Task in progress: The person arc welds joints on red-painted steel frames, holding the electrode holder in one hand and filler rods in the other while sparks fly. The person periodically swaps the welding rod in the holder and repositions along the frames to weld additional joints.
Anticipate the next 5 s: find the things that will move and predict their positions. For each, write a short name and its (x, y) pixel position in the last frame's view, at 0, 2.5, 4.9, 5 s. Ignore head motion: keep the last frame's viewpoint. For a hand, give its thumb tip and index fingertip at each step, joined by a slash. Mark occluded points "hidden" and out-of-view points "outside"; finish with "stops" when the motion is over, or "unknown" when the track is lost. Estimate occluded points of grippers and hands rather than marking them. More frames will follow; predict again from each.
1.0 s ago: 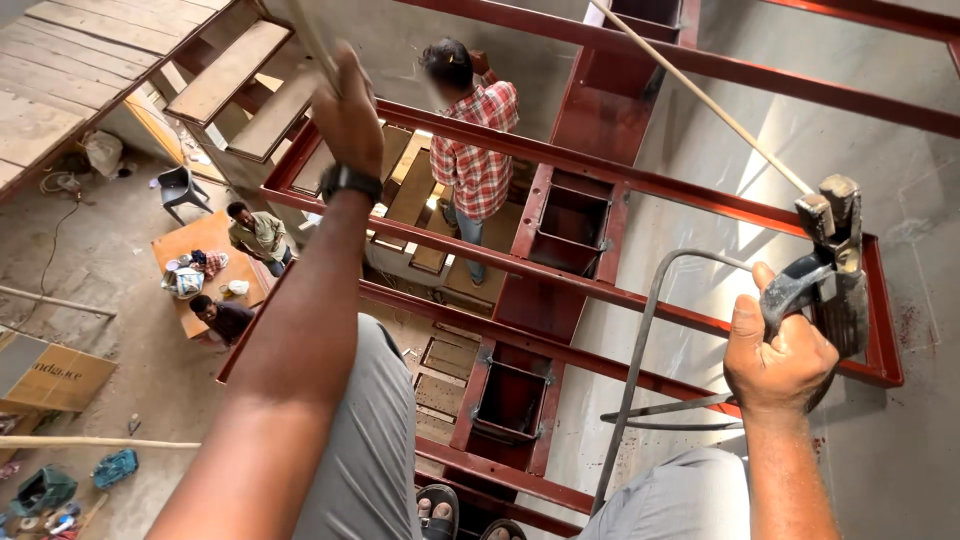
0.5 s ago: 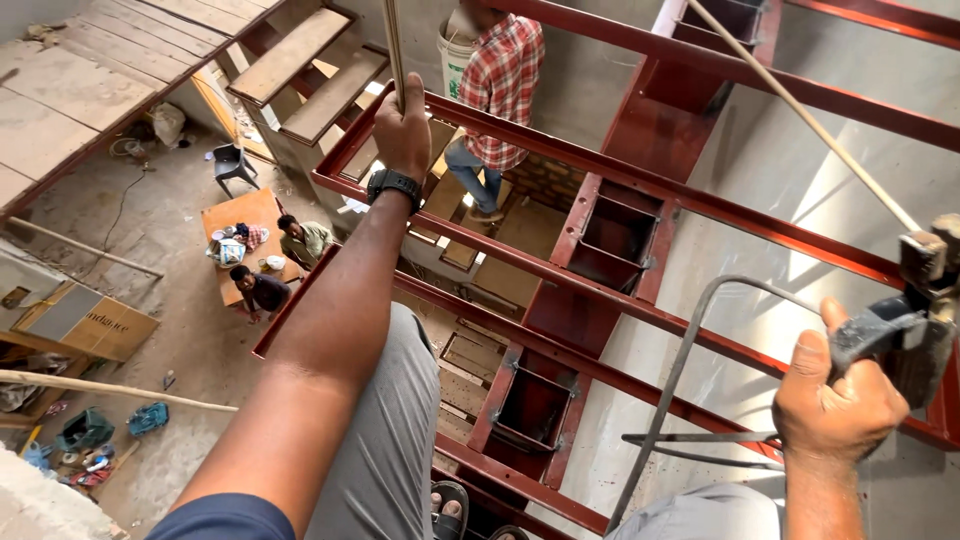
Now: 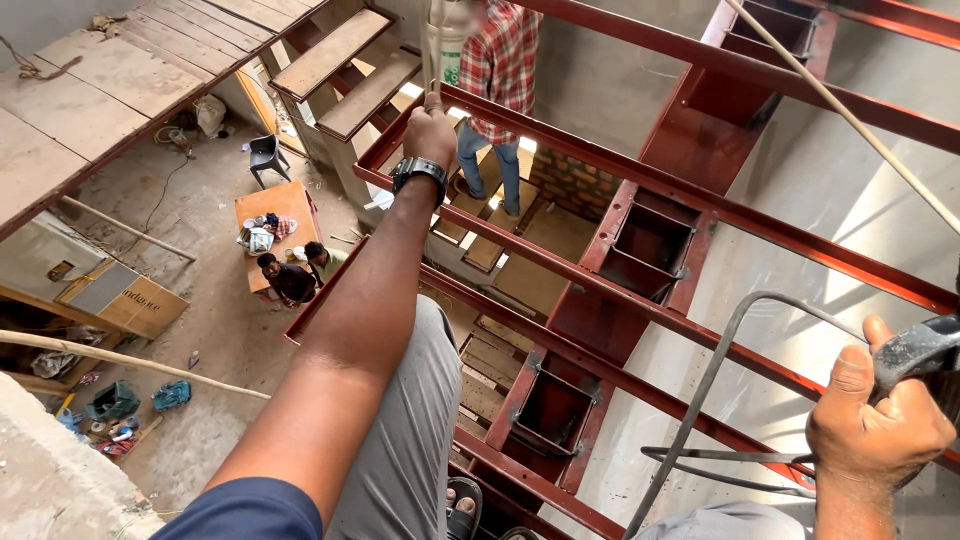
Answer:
bundle of welding rods: (432, 52) hidden (516, 100) (516, 100)
left hand: (432, 90)/(436, 114) (498, 230)/(488, 229) (503, 150)/(486, 139) (504, 151)/(489, 140)

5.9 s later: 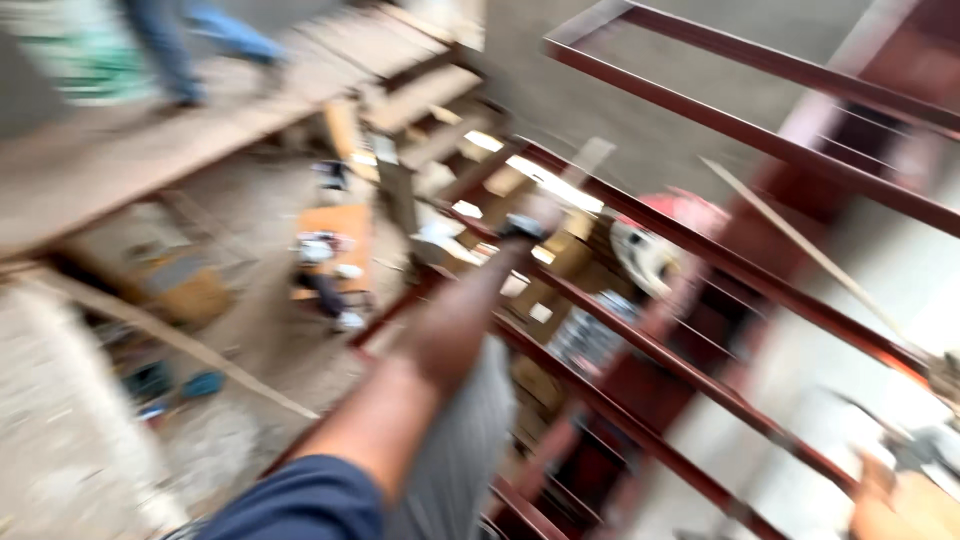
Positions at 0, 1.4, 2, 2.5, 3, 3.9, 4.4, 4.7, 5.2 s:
left hand: (558, 221)/(552, 220) (551, 210)/(536, 205) (548, 201)/(535, 206) stops

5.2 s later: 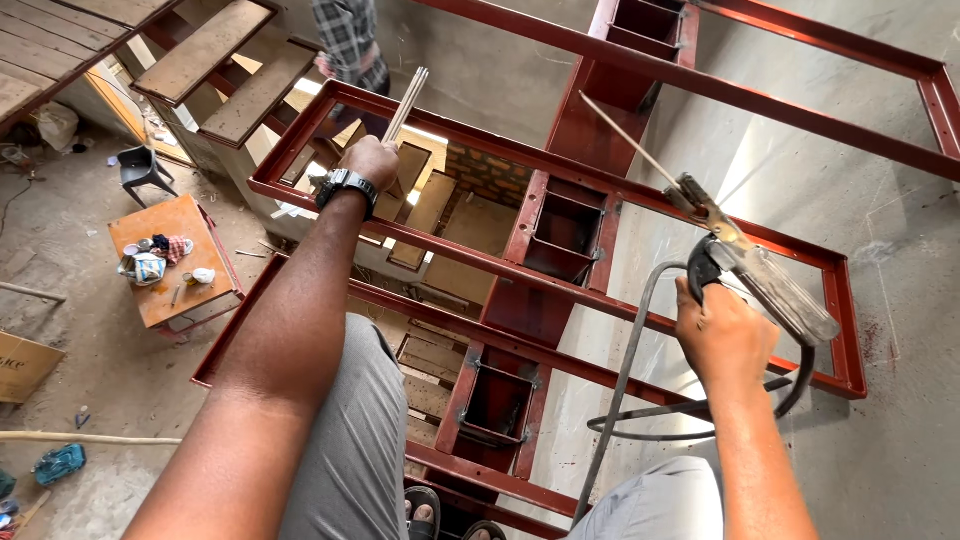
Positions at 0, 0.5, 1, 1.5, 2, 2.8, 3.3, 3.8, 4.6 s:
welding electrode holder with clamped rod: (749, 262) (753, 256) (759, 257) (764, 258) (756, 255) (770, 243) hidden hidden (751, 252)
bundle of welding rods: (405, 108) (403, 107) (403, 107) (405, 106) (406, 106) (421, 95) (446, 83) (445, 101) (411, 104)
left hand: (393, 142)/(380, 152) (392, 142)/(379, 152) (392, 140)/(379, 150) (394, 141)/(381, 150) (395, 140)/(382, 149) (401, 141)/(391, 156) (437, 129)/(433, 125) (449, 139)/(447, 146) (400, 138)/(388, 146)
right hand: (681, 282)/(702, 314) (685, 276)/(705, 310) (687, 280)/(710, 313) (691, 277)/(715, 307) (686, 274)/(708, 309) (718, 285)/(732, 303) unknown

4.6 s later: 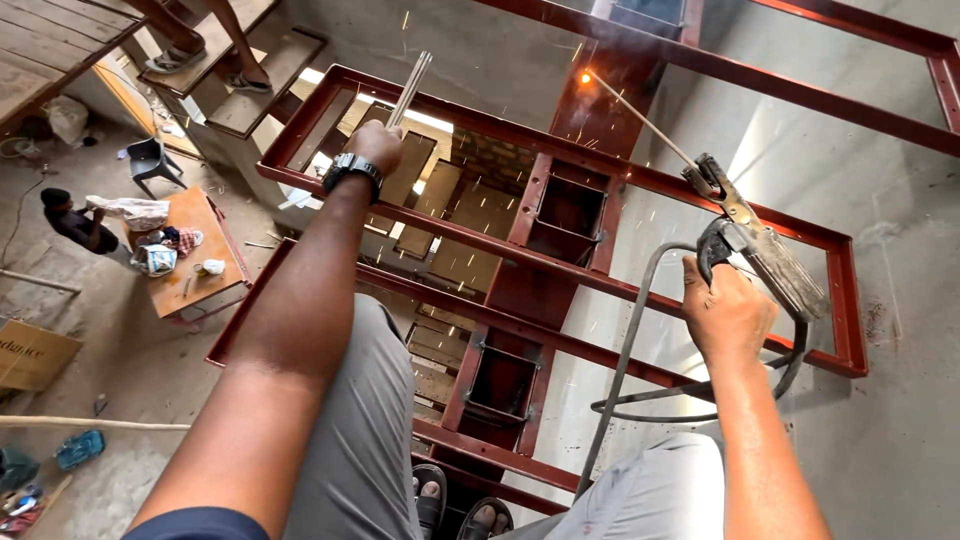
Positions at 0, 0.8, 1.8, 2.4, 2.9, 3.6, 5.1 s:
welding electrode holder with clamped rod: (753, 240) (749, 243) (716, 254) (713, 255) stops
right hand: (684, 258)/(709, 284) (679, 261)/(704, 288) (675, 281)/(684, 289) stops

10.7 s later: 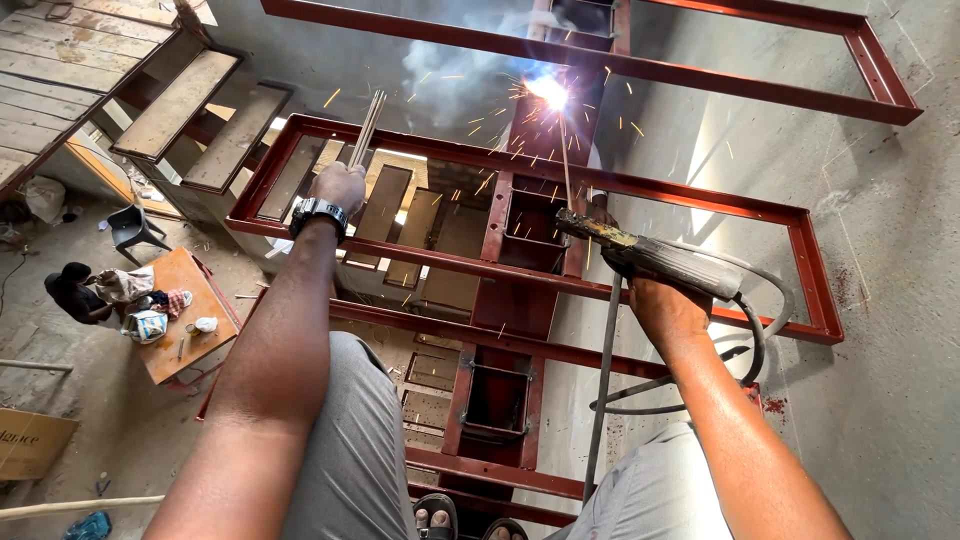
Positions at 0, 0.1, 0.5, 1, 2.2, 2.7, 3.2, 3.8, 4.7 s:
left hand: (359, 166)/(350, 178) (360, 166)/(349, 177) (359, 166)/(347, 177) (358, 167)/(348, 179) (357, 166)/(346, 176) (359, 165)/(346, 175) (359, 172)/(345, 179) (360, 173)/(346, 181) (368, 187)/(346, 185)

